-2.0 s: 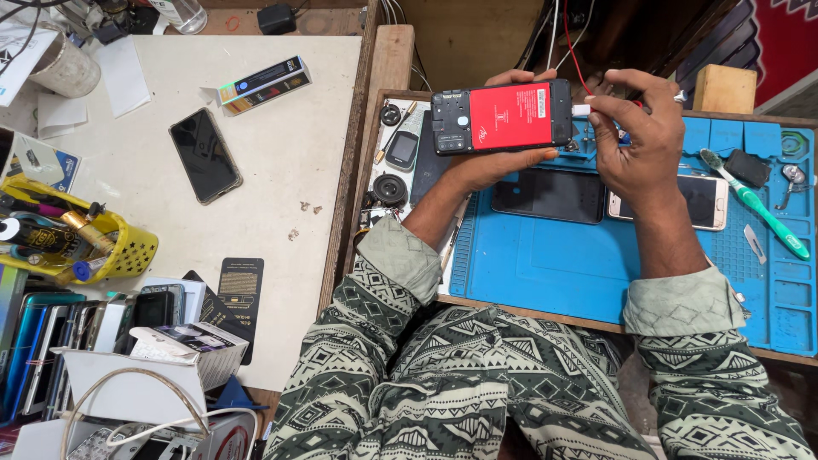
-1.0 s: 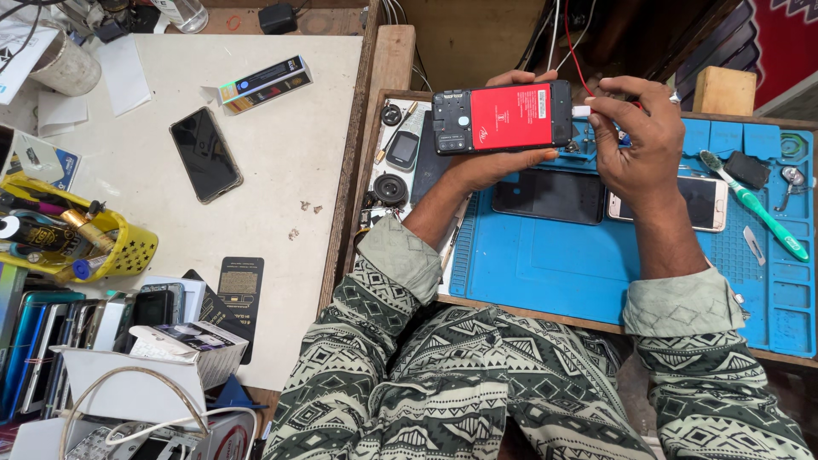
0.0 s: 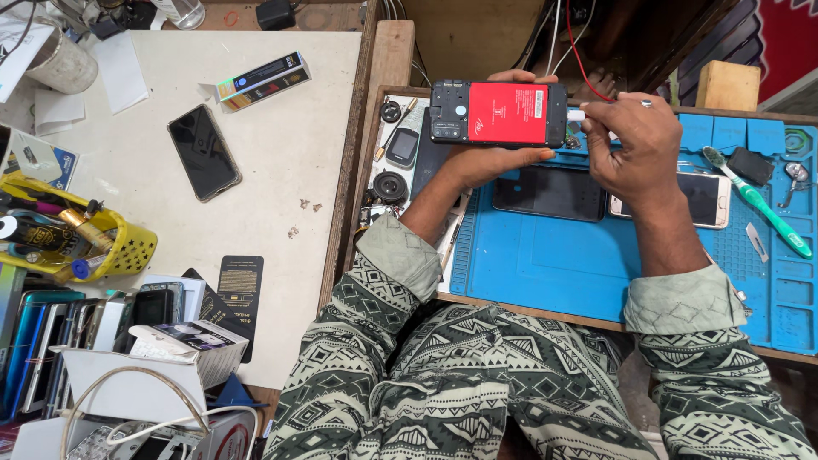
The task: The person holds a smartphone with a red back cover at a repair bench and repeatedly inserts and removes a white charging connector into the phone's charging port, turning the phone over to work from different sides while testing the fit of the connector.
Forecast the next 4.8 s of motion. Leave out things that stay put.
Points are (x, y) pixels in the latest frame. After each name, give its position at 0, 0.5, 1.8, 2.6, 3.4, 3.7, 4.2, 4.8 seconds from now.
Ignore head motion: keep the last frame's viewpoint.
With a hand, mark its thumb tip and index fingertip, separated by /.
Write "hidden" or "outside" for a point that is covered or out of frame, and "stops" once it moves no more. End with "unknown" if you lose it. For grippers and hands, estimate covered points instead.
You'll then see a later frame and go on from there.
black smartphone with red back: (498, 112) (499, 113) (488, 112) (471, 120) (467, 87) (470, 80) (459, 83) (456, 100)
white charging connector with red wire: (576, 115) (576, 117) (567, 112) (551, 118) (555, 120) (552, 121) (542, 108) (549, 101)
left hand: (550, 155)/(532, 78) (549, 156)/(532, 78) (539, 153)/(518, 79) (525, 158)/(502, 86) (490, 112)/(495, 105) (491, 109)/(494, 103) (478, 108)/(481, 90) (489, 124)/(484, 92)
right hand: (584, 116)/(588, 114) (584, 116)/(587, 115) (573, 119)/(577, 111) (545, 132)/(554, 100) (533, 128)/(547, 119) (531, 127)/(551, 120) (543, 123)/(549, 109) (553, 111)/(555, 94)

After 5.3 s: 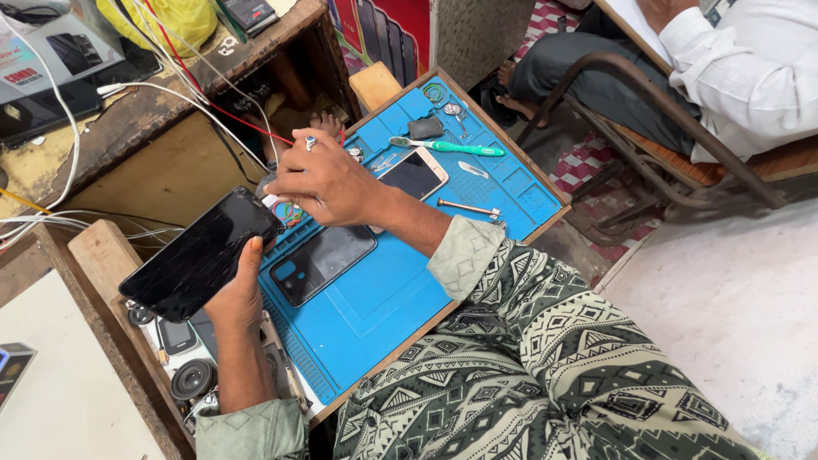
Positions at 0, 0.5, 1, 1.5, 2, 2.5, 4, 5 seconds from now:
black smartphone with red back: (201, 254) (210, 255) (219, 251) (243, 238) (252, 229) (253, 223) (237, 228) (245, 223)
white charging connector with red wire: (270, 201) (275, 201) (281, 198) (298, 192) (301, 188) (304, 184) (286, 184) (293, 186)
left hand: (258, 241)/(240, 228) (265, 240)/(257, 234) (272, 237)/(263, 230) (289, 223)/(283, 216) (292, 216)/(292, 212) (293, 213)/(294, 208) (279, 215)/(280, 205) (285, 212)/(281, 199)
right hand: (283, 200)/(272, 194) (287, 202)/(279, 196) (301, 198)/(284, 190) (315, 184)/(306, 187) (314, 182)/(305, 183) (317, 178)/(307, 180) (296, 187)/(286, 179) (298, 186)/(290, 183)

